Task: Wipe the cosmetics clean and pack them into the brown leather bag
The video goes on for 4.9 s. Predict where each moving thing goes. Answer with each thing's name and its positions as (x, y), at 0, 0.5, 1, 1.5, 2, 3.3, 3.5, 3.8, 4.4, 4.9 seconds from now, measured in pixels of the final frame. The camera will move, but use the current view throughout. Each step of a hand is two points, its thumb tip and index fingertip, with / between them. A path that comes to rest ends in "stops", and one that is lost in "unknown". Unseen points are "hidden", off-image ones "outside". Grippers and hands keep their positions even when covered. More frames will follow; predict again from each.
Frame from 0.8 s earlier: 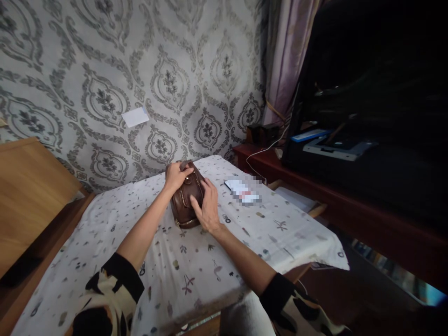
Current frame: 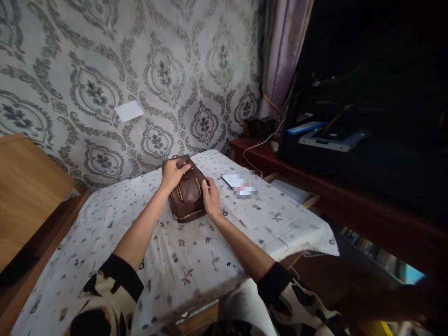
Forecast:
left hand: (190, 165)/(186, 169) (191, 165)/(185, 170) (193, 162)/(190, 166) (192, 163)/(187, 166) (190, 179)/(192, 170) (193, 186)/(191, 170) (193, 186)/(191, 169) (184, 174)/(186, 168) (173, 170)/(175, 170) (173, 170)/(172, 173)
right hand: (204, 180)/(200, 178) (194, 184)/(200, 176) (192, 184)/(201, 175) (196, 182)/(201, 174) (199, 179)/(199, 177) (195, 195)/(199, 173) (195, 194)/(199, 172) (185, 196)/(202, 169) (182, 196)/(198, 168) (186, 191)/(204, 172)

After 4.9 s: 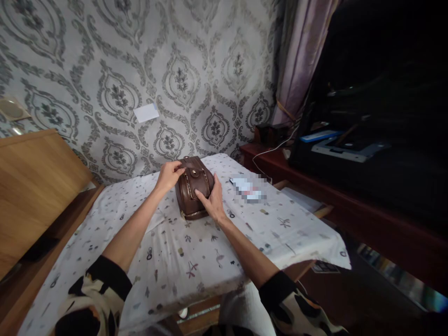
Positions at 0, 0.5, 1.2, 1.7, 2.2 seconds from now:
left hand: (185, 169)/(184, 173) (188, 175)/(186, 179) (189, 182)/(188, 185) (188, 185)/(189, 187) (199, 172)/(199, 167)
right hand: (196, 190)/(214, 174) (196, 190)/(214, 173) (196, 191)/(214, 173) (195, 191)/(214, 174) (210, 184)/(213, 174)

